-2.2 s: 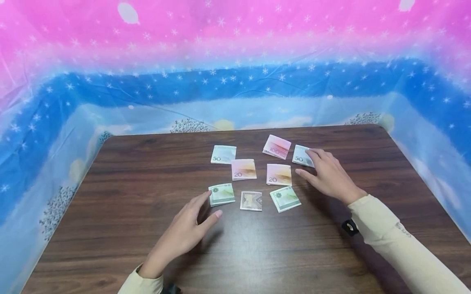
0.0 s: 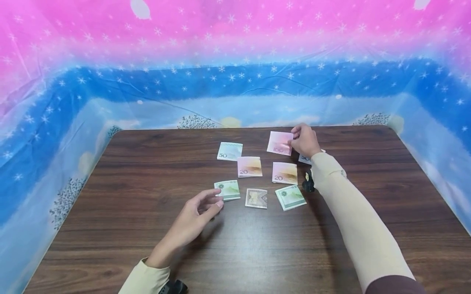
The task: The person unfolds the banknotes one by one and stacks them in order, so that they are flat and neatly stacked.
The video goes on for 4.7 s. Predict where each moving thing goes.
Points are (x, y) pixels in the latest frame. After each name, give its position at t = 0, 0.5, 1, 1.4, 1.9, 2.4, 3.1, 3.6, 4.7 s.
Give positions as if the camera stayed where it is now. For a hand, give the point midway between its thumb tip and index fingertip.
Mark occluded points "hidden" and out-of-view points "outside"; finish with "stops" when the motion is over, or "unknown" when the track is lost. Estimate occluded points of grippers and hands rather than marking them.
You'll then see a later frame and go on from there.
pink 100 banknote: (280, 143) (279, 142) (272, 163) (264, 184) (254, 205) (256, 204) (255, 201) (257, 204) (260, 213)
left hand: (219, 195) (221, 195) (225, 194) (231, 192) (238, 197) (241, 195) (251, 198) (252, 201) (235, 203)
right hand: (284, 138) (284, 136) (278, 154) (272, 173) (263, 191) (260, 197) (248, 206) (248, 208) (271, 203)

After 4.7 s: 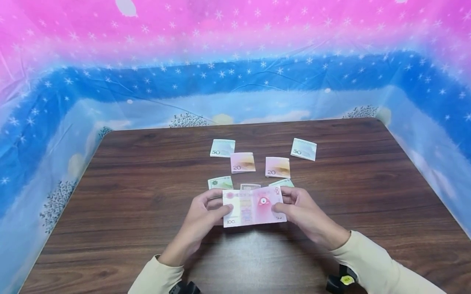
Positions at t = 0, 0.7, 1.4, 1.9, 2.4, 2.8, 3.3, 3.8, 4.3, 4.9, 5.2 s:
pink 100 banknote: (253, 207) (253, 212) (253, 227) (253, 230) stops
left hand: (228, 198) (225, 204) (226, 220) (225, 220) (226, 218) (221, 210) (219, 206) (218, 206) (219, 207) stops
right hand: (264, 197) (269, 203) (269, 220) (270, 219) (270, 216) (284, 188) (301, 157) (304, 149) (306, 150) (307, 142) (300, 144)

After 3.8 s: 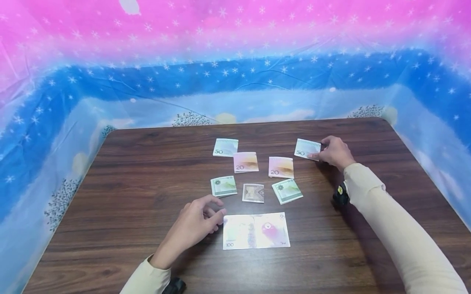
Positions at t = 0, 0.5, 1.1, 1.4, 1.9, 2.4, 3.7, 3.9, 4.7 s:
pale green 50 banknote: (308, 149) (309, 151) (308, 146) (299, 149) (278, 172) (259, 193) (250, 204) (250, 204) (255, 204)
left hand: (221, 206) (222, 207) (223, 206) (224, 204) (225, 201) (233, 195) (244, 195) (246, 197) (236, 195)
right hand: (307, 149) (310, 150) (311, 142) (304, 144) (283, 165) (264, 184) (244, 201) (242, 202) (258, 199)

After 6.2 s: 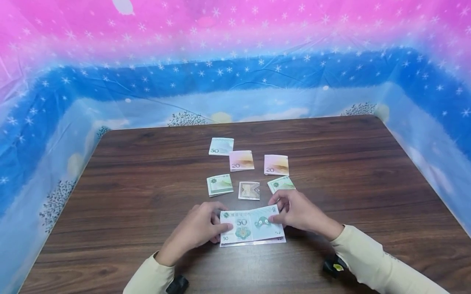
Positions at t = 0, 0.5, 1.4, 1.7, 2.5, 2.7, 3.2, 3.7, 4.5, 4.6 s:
pale green 50 banknote: (222, 146) (222, 146) (222, 146) (222, 146) (223, 141) (224, 140) (230, 137) (236, 139) (236, 177) (238, 183)
left hand: (227, 216) (225, 219) (209, 160) (215, 152) (221, 150) (221, 149) (226, 148) (218, 141) (224, 175) (225, 179)
right hand: (265, 211) (266, 215) (247, 160) (240, 145) (230, 138) (230, 136) (233, 138) (242, 139) (247, 174) (247, 180)

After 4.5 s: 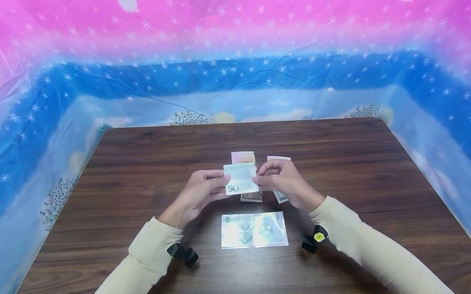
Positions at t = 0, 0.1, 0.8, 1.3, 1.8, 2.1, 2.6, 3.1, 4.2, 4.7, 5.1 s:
pale green 50 banknote: (241, 179) (242, 185) (248, 202) (250, 204) (252, 207) (254, 208) (256, 211) (255, 217) (254, 230) stops
left hand: (226, 176) (228, 180) (239, 196) (247, 200) (241, 197) (235, 199) (229, 202) (229, 207) (228, 218) (230, 209) (229, 206)
right hand: (251, 176) (250, 182) (246, 202) (243, 207) (254, 207) (260, 205) (263, 204) (268, 207) (267, 217) (279, 185) (283, 167)

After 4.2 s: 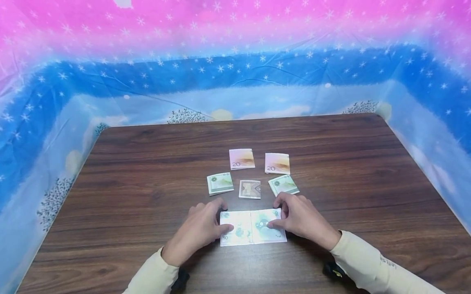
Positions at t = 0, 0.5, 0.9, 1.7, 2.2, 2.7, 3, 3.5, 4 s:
pink and brown 20 banknote: (277, 163) (277, 163) (277, 163) (279, 161) (281, 158) (276, 159) (262, 176) (247, 201) (246, 199)
left hand: (226, 215) (228, 207) (227, 204) (227, 204) (226, 204) (225, 200) (229, 193) (230, 193) (234, 188)
right hand: (266, 214) (277, 182) (281, 164) (280, 158) (284, 151) (280, 152) (267, 169) (253, 192) (245, 194)

